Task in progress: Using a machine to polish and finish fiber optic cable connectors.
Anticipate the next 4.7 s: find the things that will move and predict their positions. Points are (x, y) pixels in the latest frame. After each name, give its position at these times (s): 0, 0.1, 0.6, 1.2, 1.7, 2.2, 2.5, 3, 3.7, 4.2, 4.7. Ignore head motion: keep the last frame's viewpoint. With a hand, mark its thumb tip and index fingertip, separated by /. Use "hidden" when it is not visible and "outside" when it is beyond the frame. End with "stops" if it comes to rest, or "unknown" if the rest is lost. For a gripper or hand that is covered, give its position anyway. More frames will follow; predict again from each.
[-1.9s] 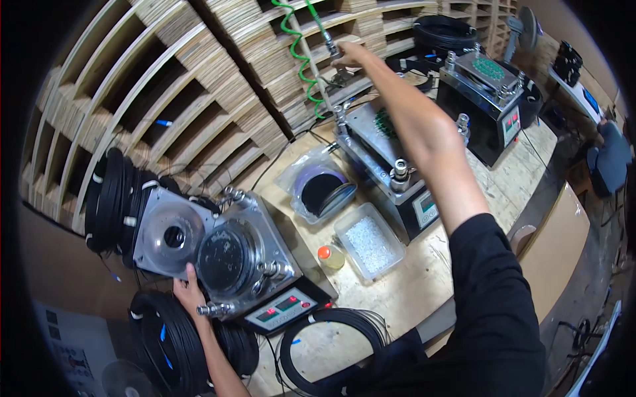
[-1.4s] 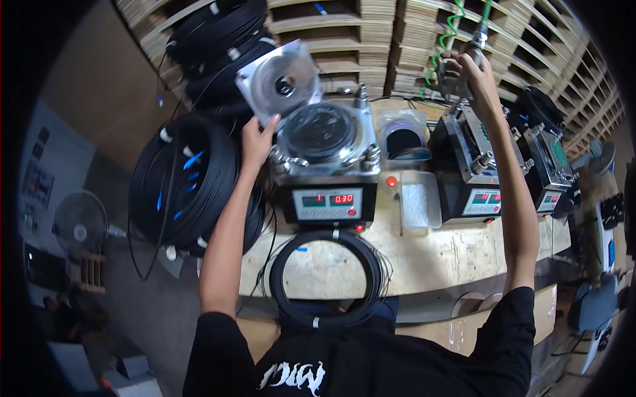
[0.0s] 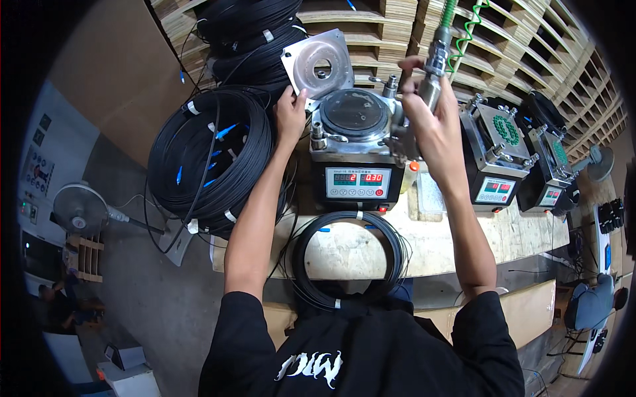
metal spray gun with green hose: (419, 111) (433, 112) (366, 65) (431, 94) (490, 138) (503, 147) (433, 82) (430, 79) (459, 108) (502, 81) (492, 78)
round black polishing pad: (354, 111) (354, 111) (354, 111) (354, 111) (362, 112) (364, 114) (323, 81) (328, 81) (342, 85) (364, 109) (351, 111)
left hand: (307, 89)/(300, 96) (307, 90)/(299, 96) (306, 90)/(296, 90) (304, 91)/(294, 90) (368, 125)/(363, 106) (364, 105)/(374, 93) (321, 77)/(313, 71) (324, 86)/(319, 82) (332, 94)/(330, 88) (349, 131)/(352, 114) (338, 133)/(342, 119)
right hand: (410, 93)/(410, 69) (422, 95)/(426, 71) (359, 46)/(366, 37) (428, 79)/(425, 70) (485, 122)/(479, 112) (489, 118)/(482, 104) (416, 57)/(410, 47) (411, 56)/(411, 54) (437, 83)/(428, 71) (484, 65)/(495, 76) (482, 70)/(488, 71)

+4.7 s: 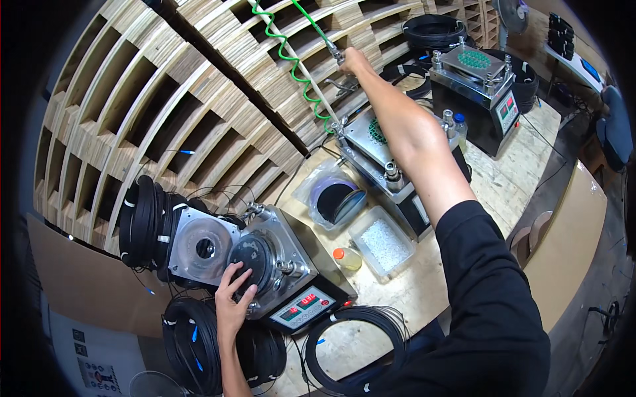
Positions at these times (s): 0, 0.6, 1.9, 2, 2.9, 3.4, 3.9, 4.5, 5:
metal spray gun with green hose: (345, 72) (349, 81) (293, 111) stops
small bottle with orange cap: (348, 259) (348, 259) (323, 228) (282, 226) (235, 242) (235, 260) (277, 237) (352, 255) (346, 260)
left hand: (253, 288)/(249, 272) (242, 277)/(242, 270) (219, 258)/(222, 265) (222, 259)/(224, 265) (223, 259)/(225, 261) (224, 260)/(226, 261) (219, 262)/(223, 264) stops
right hand: (337, 70)/(343, 63) (344, 69)/(347, 55) (332, 232)/(327, 204) (303, 226)/(290, 195) (254, 219)/(232, 220) (256, 238)/(233, 232) (290, 232)/(290, 207) (356, 258)/(355, 235) (361, 260)/(343, 231)

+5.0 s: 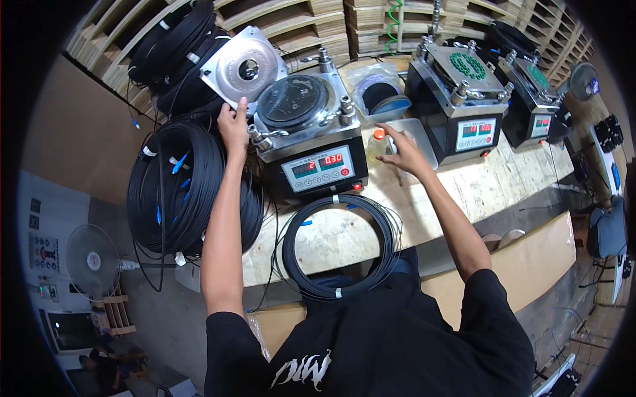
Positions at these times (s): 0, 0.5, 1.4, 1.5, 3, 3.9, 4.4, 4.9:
square metal polishing fixture plate with blue ring: (245, 68) (249, 69) (256, 65) (256, 63) (297, 92) (296, 94) stops
left hand: (243, 99)/(243, 106) (252, 100)/(248, 101) (256, 93)/(251, 86) (257, 95)/(251, 82) (267, 104)/(260, 89) (268, 107)/(262, 92) (237, 153)/(236, 140) (303, 229)/(294, 211)
right hand: (381, 159)/(380, 125) (291, 38)/(268, 33) (264, 20)/(273, 35) (269, 17)/(278, 33) (331, 75)/(345, 89) (330, 78)/(344, 91) (358, 89)/(362, 95) (368, 214)/(380, 199)

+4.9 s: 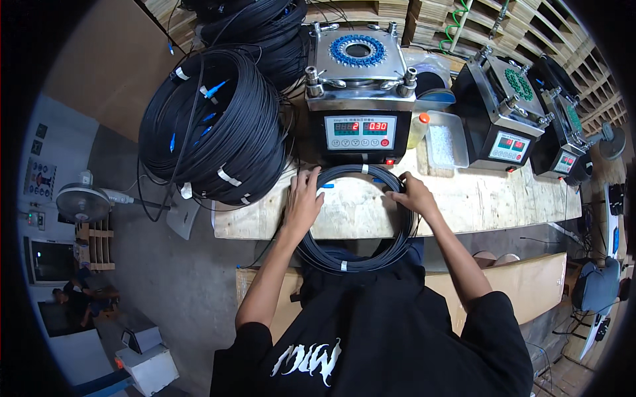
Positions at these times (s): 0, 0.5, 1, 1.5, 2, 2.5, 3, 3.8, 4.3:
coiled black fiber cable with blue connectors: (354, 218) (356, 219) (355, 221) (354, 220) (356, 220) (356, 219) (358, 221) (365, 229) (367, 228)
left hand: (323, 192)/(319, 171) (299, 204)/(294, 201) (282, 225)/(282, 222) (276, 235)/(276, 233) (283, 205)/(287, 209) (283, 201)/(289, 206) (276, 209)/(281, 207) (301, 167)/(305, 167) (372, 163)/(375, 145)
right hand: (390, 195)/(403, 183) (408, 187)/(406, 189) (413, 193)/(408, 192) (417, 195)/(415, 192) (413, 188)/(405, 182) (415, 178)/(409, 181) (422, 187)/(420, 188) (430, 163)/(421, 160) (388, 173)/(375, 175)

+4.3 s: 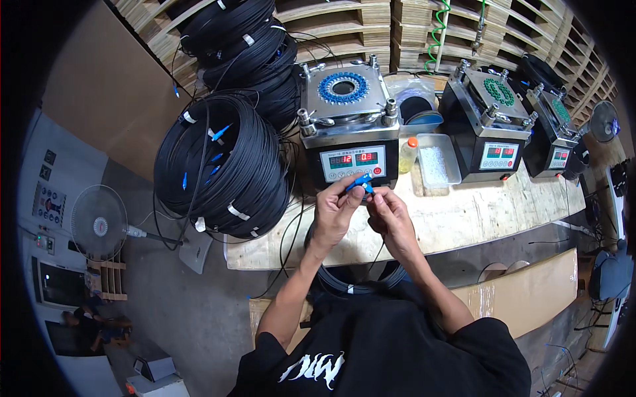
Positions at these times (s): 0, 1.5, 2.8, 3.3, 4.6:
coiled black fiber cable with blue connectors: (360, 248) (380, 240) (375, 239) (365, 239) (374, 240)
tiny clear dust cap: hidden hidden (428, 164) (380, 197) hidden
left hand: (361, 190)/(364, 174) (352, 194)/(357, 188) (361, 203)/(366, 196) (368, 208)/(372, 199) (363, 208)/(365, 204)
right hand: (378, 197)/(368, 200) (440, 168)/(437, 164) (430, 164)/(428, 159) (387, 200)/(385, 193) (405, 181)/(403, 170)

